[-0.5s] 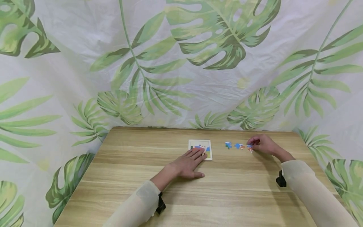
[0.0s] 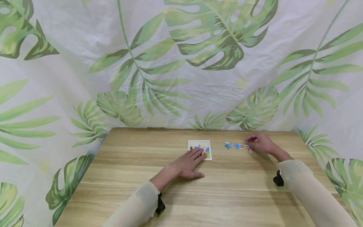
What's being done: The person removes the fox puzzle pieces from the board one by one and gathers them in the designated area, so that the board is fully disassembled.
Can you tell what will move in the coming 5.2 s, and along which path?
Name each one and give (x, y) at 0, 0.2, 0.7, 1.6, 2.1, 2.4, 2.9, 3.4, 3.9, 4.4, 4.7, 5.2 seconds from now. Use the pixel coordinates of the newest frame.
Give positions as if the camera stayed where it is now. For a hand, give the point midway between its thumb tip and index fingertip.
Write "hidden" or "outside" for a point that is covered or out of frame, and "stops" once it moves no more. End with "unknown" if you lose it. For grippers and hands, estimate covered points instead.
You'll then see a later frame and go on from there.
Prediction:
right hand: (238, 142) (235, 141) (223, 141) (197, 143) (191, 144) (190, 145) stops

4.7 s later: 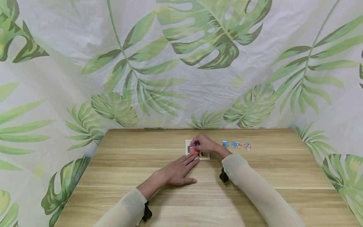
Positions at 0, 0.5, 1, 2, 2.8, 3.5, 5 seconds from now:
dark green and red puzzle piece: (191, 149) (191, 149) (191, 148) (195, 145) (206, 146) (219, 151) (227, 154)
right hand: (186, 147) (185, 147) (186, 146) (189, 142) (200, 144) (212, 147) (221, 151)

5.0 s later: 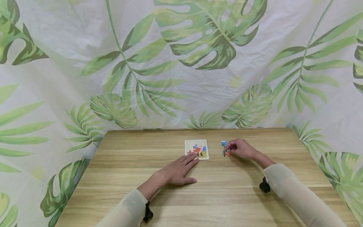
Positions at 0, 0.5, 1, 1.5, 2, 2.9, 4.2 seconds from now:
right hand: (220, 151) (219, 150) (210, 148) (200, 146) (194, 144) (192, 146) (191, 145)

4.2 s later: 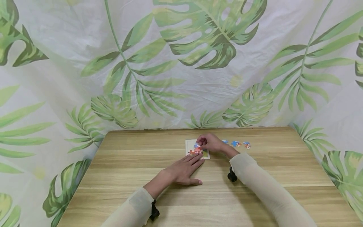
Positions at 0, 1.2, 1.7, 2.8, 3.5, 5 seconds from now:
red puzzle piece with blue top: (198, 147) (201, 145) (208, 147) (230, 149) (239, 153) (238, 156)
right hand: (192, 145) (195, 141) (202, 142) (223, 147) (231, 149) (225, 147)

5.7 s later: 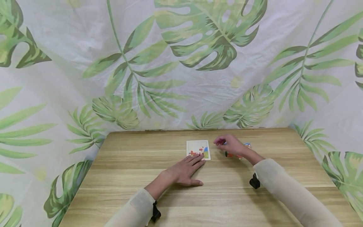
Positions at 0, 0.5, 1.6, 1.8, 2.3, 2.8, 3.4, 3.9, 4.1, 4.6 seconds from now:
white and blue puzzle piece with red tab: (205, 149) (205, 149) (205, 149) (204, 149) (204, 149) (204, 148) (206, 146) (211, 148) (215, 149) (222, 150)
right hand: (209, 144) (201, 145) (197, 148) (196, 147) (197, 147) (197, 146) (199, 144) (204, 145) (207, 146) (215, 148)

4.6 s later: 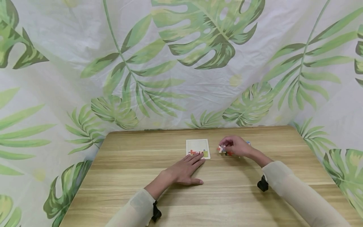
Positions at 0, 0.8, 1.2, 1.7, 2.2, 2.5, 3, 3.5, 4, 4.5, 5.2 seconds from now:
white and blue puzzle piece with red tab: (222, 149) (237, 151) (243, 152) (251, 153) (252, 154) (252, 153) (252, 154) (251, 156) hidden hidden hidden
right hand: (214, 147) (228, 149) (235, 149) (242, 151) (243, 152) (243, 152) (242, 152) (233, 148) (219, 146) (202, 145) (190, 145)

